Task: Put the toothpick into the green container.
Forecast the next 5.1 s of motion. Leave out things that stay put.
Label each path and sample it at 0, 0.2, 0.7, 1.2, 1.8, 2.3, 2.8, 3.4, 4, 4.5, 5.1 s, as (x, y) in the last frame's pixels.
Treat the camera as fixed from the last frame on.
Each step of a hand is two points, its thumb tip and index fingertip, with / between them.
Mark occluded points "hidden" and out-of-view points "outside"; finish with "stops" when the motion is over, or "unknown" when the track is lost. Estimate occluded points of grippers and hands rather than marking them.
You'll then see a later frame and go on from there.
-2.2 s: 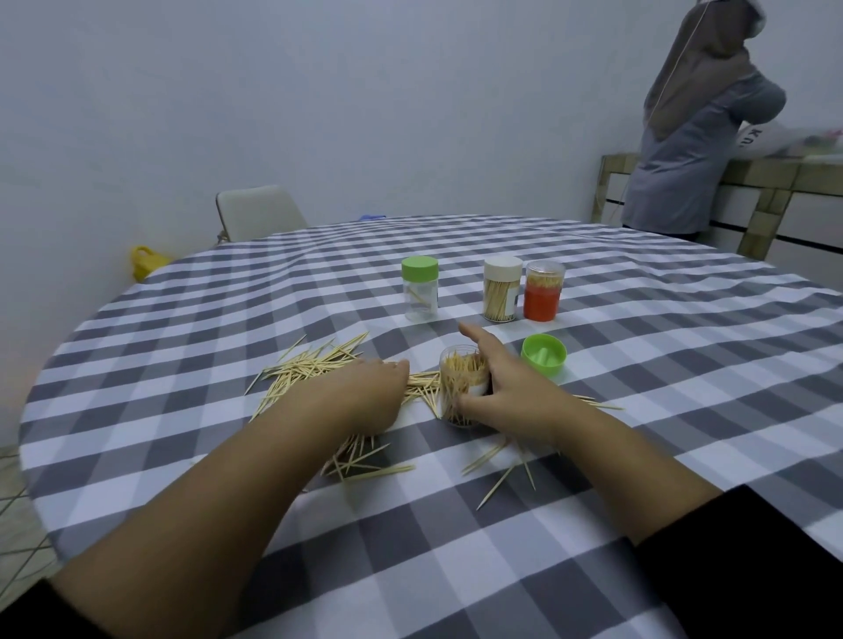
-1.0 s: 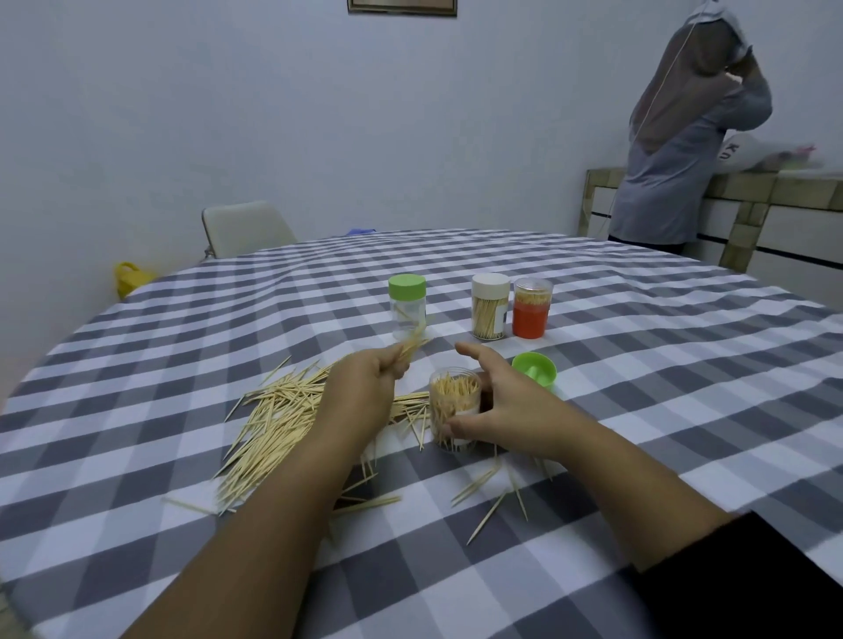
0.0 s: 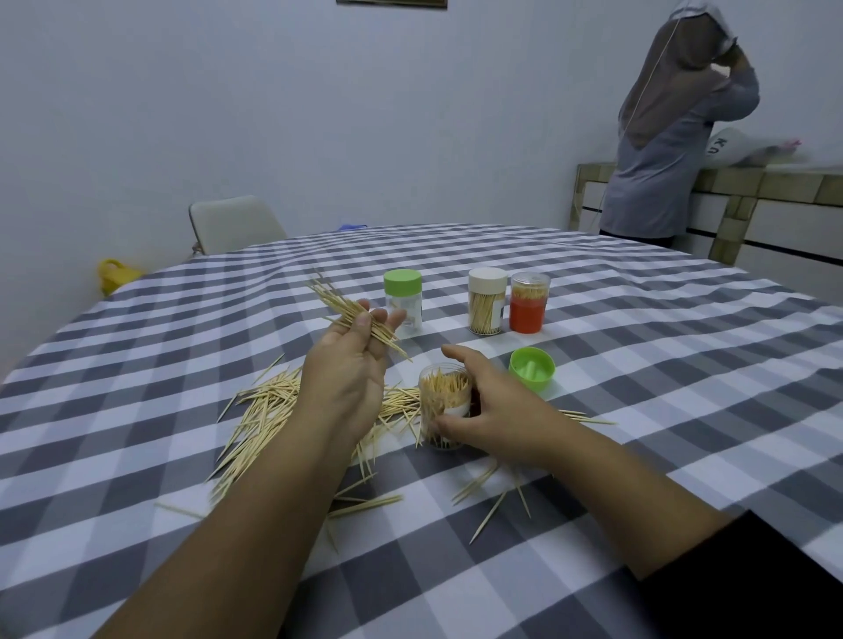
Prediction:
small bunch of toothpicks: (358, 316) (400, 324) (438, 338) (454, 347) (442, 379) hidden hidden hidden hidden hidden hidden
single wooden toothpick: hidden hidden hidden (426, 604) (426, 604) (426, 604) (426, 604) (426, 604) (426, 604) (419, 589) (499, 551)
left hand: (369, 314)/(378, 304) (407, 325)/(421, 314) (439, 352)/(458, 342) (447, 351)/(471, 345) (438, 357)/(417, 311) (437, 397)/(445, 345) (465, 423)/(463, 369) (460, 410)/(451, 345) (462, 398)/(456, 332) (461, 401)/(462, 347) (462, 400)/(461, 346)
right hand: (429, 417)/(435, 339) (425, 419)/(434, 338) (432, 419)/(437, 325) (446, 349)/(457, 288) (448, 353)/(435, 322) (464, 344)/(447, 322) (469, 341)/(451, 312) (435, 367)/(429, 328) (462, 339)/(445, 351) (406, 575)/(434, 561) (504, 557)/(507, 562)

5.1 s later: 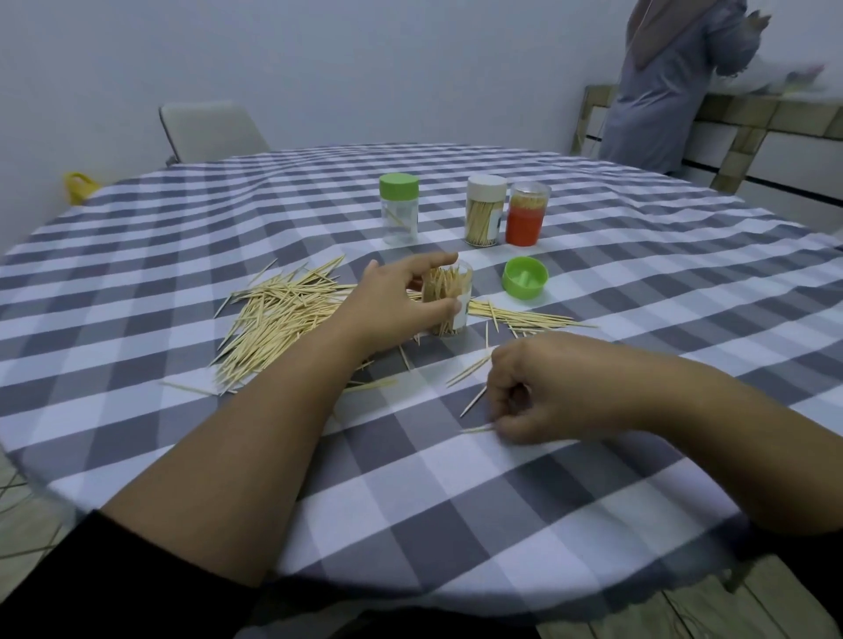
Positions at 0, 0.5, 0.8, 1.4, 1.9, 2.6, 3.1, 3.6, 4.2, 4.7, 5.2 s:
open clear toothpick jar: (447, 296) (433, 292) (434, 294) (438, 297) (438, 296) (441, 297) (441, 293) (461, 304) stops
single wooden toothpick: (485, 428) (465, 367) hidden hidden hidden hidden hidden hidden hidden hidden hidden
small bunch of toothpicks: (524, 319) (524, 319) (486, 308) (516, 318) (496, 314) (473, 307) (488, 275) (520, 210) (480, 241) (470, 263) hidden
left hand: (457, 299)/(458, 248) (447, 291)/(425, 231) (449, 291)/(423, 232) (452, 293)/(425, 230) (453, 294)/(426, 228) (456, 301)/(432, 226) (458, 298)/(430, 224) (474, 312)/(449, 228) (474, 312)/(449, 226) (474, 312)/(453, 224) (479, 310)/(463, 221)
right hand: (490, 426)/(493, 430) (468, 360)/(456, 361) (494, 310)/(484, 308) (529, 338)/(533, 337) (504, 306)/(494, 305) (484, 311)/(483, 300) (501, 302)/(494, 286) (509, 211)/(494, 210) (467, 250)/(448, 249) (469, 248)/(453, 231) (455, 253)/(445, 209)

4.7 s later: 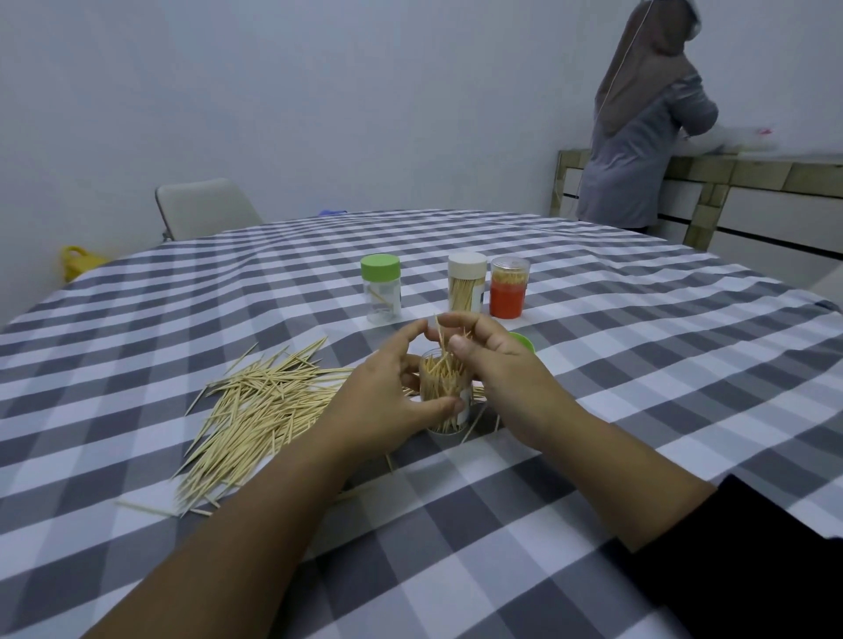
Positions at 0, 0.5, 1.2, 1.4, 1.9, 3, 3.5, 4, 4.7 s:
open clear toothpick jar: (445, 393) (447, 394) (456, 389) (455, 391) (456, 390) (418, 383) (433, 388) (443, 390) (435, 386)
small bunch of toothpicks: hidden hidden (512, 395) (512, 395) (488, 388) (461, 352) (481, 338) (478, 285) (444, 334)
left hand: (459, 402)/(433, 310) (464, 400)/(443, 306) (474, 390)/(458, 314) (471, 394)/(470, 338) (473, 396)/(471, 323) (440, 387)/(404, 291) (449, 392)/(422, 300) (462, 398)/(432, 305) (457, 370)/(428, 296)
right hand: (450, 335)/(432, 320) (436, 342)/(424, 296) (495, 309)/(460, 296) (517, 375)/(504, 381) (492, 399)/(483, 392) (472, 371)/(461, 364) (476, 320)/(459, 324) (477, 288)/(457, 285) (440, 344)/(422, 337)

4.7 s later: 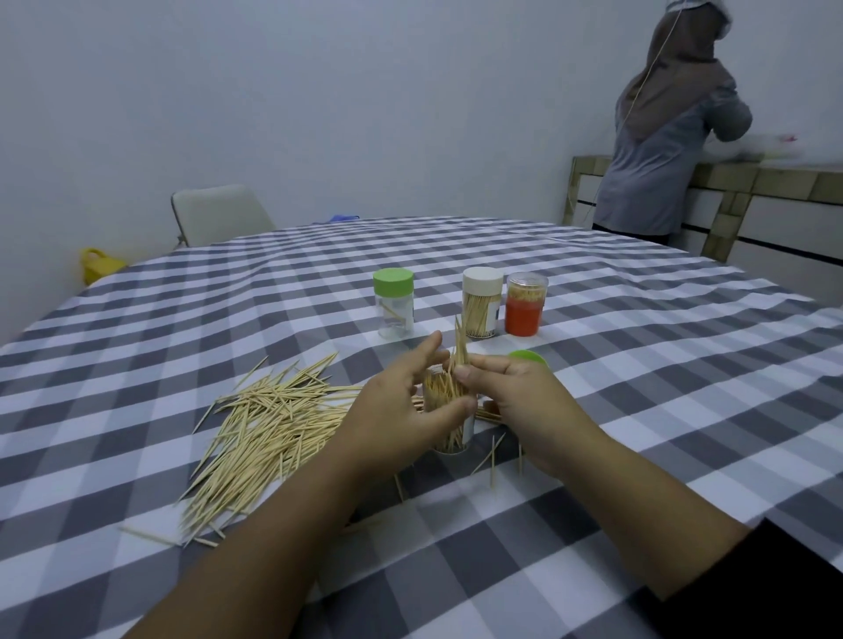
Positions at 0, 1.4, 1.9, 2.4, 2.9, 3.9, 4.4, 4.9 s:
small bunch of toothpicks: hidden (398, 410) (398, 410) (397, 407) (400, 404) (406, 351) (372, 314) (407, 336)
left hand: (472, 396)/(443, 316) (404, 425)/(399, 356) (420, 437)/(381, 369) (393, 413)/(396, 348) (404, 413)/(389, 409) (390, 354)/(398, 334) (377, 307)/(373, 279) (408, 327)/(411, 302)
right hand: (454, 367)/(436, 359) (417, 387)/(414, 325) (417, 408)/(401, 356) (416, 408)/(403, 354) (416, 410)/(406, 355) (423, 429)/(445, 324) (415, 435)/(436, 332) (413, 435)/(432, 332)

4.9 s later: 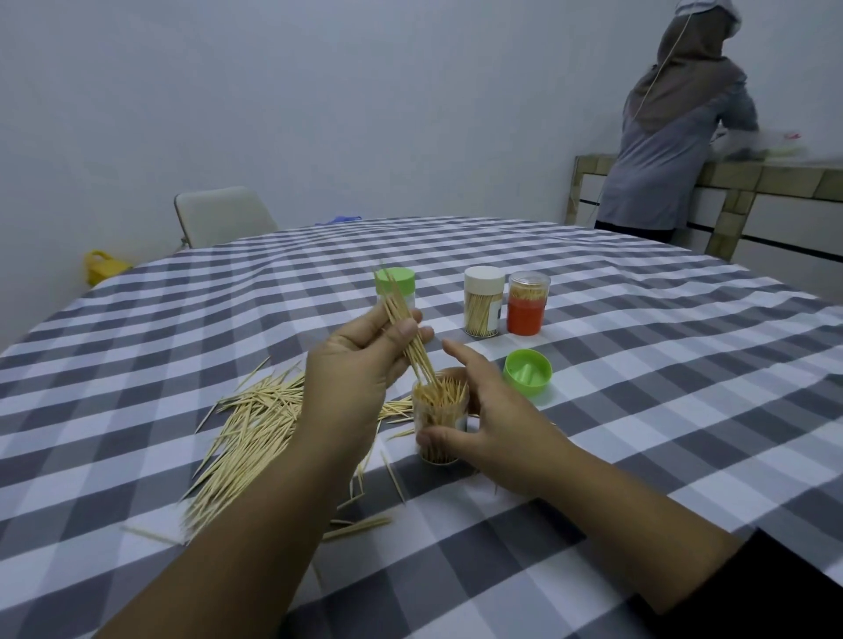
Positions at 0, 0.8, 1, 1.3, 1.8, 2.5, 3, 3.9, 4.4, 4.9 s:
open clear toothpick jar: (441, 420) (448, 417) (447, 418) (446, 417) (455, 427) (475, 424) (476, 423) (476, 430) stops
small bunch of toothpicks: (408, 335) (439, 372) (440, 378) (441, 381) hidden hidden hidden hidden hidden hidden
small bunch of toothpicks: hidden hidden hidden hidden hidden hidden hidden (418, 407) (429, 408) (439, 411)
left hand: (410, 326)/(412, 301) (453, 375)/(432, 315) (457, 363)/(436, 309) (433, 326)/(476, 353) (462, 451)/(455, 345) (483, 434)/(475, 334) (493, 421)/(474, 332) (406, 416)/(407, 373) (444, 407)/(446, 390) (416, 407)/(421, 392)
right hand: (415, 434)/(434, 331) (421, 426)/(459, 310) (418, 430)/(460, 303) (413, 415)/(435, 313) (444, 367)/(427, 321) (476, 339)/(461, 364) (472, 348)/(447, 318) (461, 353)/(422, 358) (450, 365)/(428, 352) (439, 381)/(425, 356)

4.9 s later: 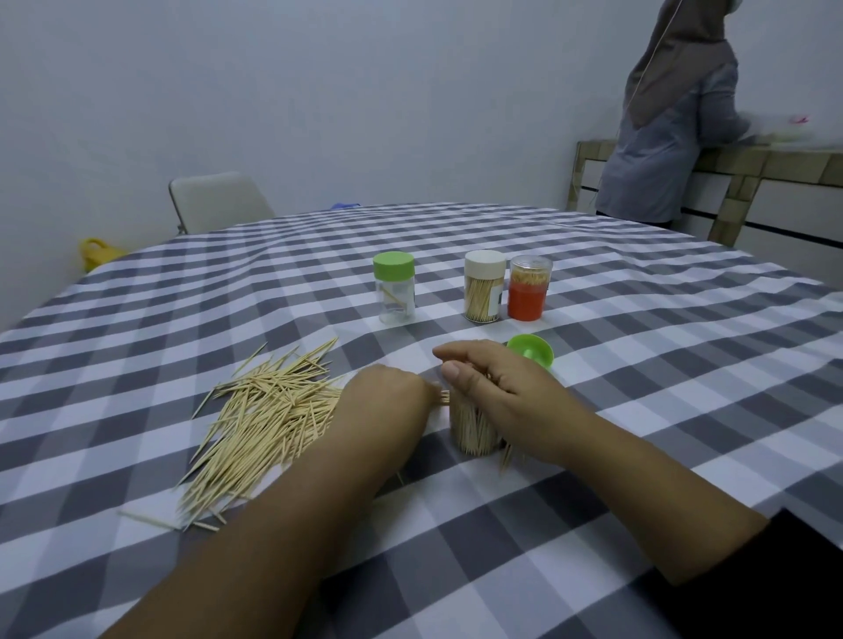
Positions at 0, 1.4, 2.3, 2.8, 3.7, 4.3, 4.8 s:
open clear toothpick jar: (474, 416) (456, 403) (453, 406) (444, 402) (414, 404) (426, 399) (411, 404)
small bunch of toothpicks: (439, 397) (407, 310) (454, 375) hidden hidden hidden hidden
small bunch of toothpicks: hidden hidden hidden hidden (357, 402) (370, 390) (352, 299)
left hand: (415, 393)/(421, 378) (415, 309)/(417, 285) (458, 341)/(468, 343) (415, 331)/(426, 317) (329, 435)/(324, 434) (337, 395)/(350, 374) (354, 289)/(354, 263)
right hand: (439, 365)/(425, 340) (420, 408)/(440, 312) (419, 413)/(459, 292) (410, 420)/(439, 343) (378, 417)/(416, 356) (389, 408)/(425, 347) (381, 416)/(413, 344)

